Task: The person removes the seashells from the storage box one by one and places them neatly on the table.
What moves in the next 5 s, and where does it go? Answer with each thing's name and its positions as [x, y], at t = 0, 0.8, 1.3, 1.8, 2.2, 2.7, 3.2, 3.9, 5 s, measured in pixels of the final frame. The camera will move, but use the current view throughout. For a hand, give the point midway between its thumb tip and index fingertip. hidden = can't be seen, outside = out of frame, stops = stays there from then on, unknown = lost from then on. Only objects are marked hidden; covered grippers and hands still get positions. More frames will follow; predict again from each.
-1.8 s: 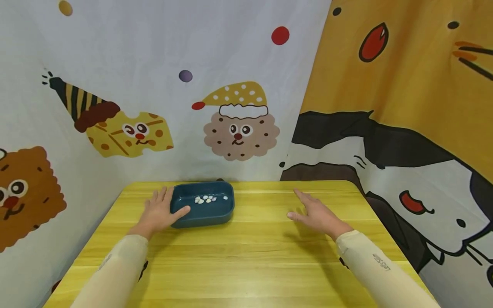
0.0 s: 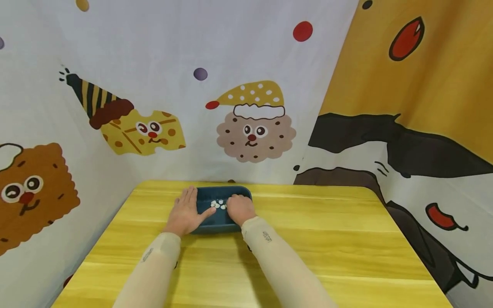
small white seashell: hidden hidden [222, 201] hidden hidden hidden [265, 231] [258, 230] hidden
right hand: [230, 207] [228, 209] [223, 204] [256, 202] [267, 228] [267, 234] [267, 233] [258, 231] [229, 200]

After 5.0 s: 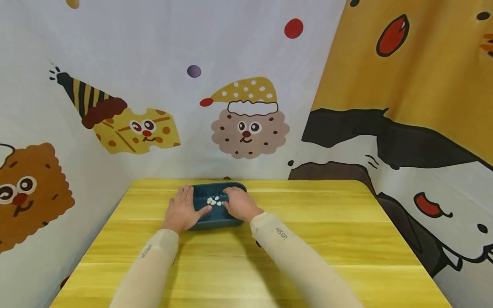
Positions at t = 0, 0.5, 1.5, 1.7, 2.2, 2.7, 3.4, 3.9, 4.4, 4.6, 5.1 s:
right hand: [225, 197] [223, 204] [222, 209] [221, 212] [221, 214] [224, 210] stops

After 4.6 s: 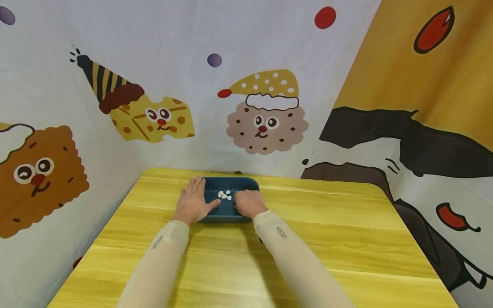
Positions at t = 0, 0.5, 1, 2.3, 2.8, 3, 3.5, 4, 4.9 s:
right hand: [236, 207] [238, 206] [233, 207] [276, 225] [275, 227] [275, 226] [275, 227] [274, 226] [243, 191]

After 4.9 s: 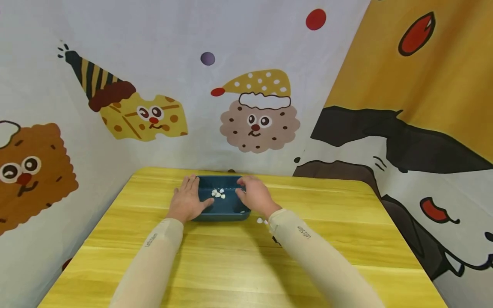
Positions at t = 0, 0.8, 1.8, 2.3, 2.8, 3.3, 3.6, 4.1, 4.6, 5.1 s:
right hand: [237, 189] [235, 205] [231, 199] [230, 199] [229, 203] [228, 206] [229, 206] [229, 209] [226, 205] [228, 190]

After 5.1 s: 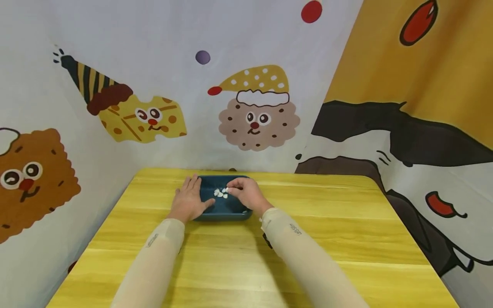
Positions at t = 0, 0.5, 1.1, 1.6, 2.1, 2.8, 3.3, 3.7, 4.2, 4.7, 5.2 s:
small white seashell: [226, 190] [271, 203] [273, 214] [275, 216] [274, 219] stops
right hand: [228, 190] [271, 203] [274, 215] [275, 217] [275, 220] [276, 221] [276, 223] [276, 222] [244, 191] [224, 198] [225, 202]

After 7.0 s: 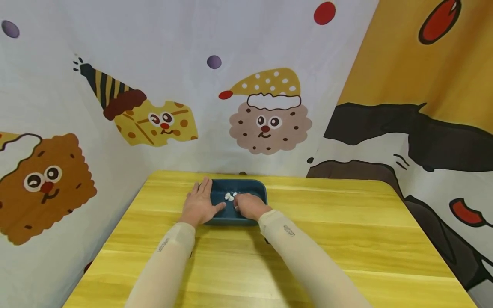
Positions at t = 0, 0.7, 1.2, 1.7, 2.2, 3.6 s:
small white seashell: hidden hidden hidden [312, 226] [304, 226] [291, 226]
right hand: [235, 208] [287, 199] [313, 228] [312, 227] [304, 227] [278, 201]

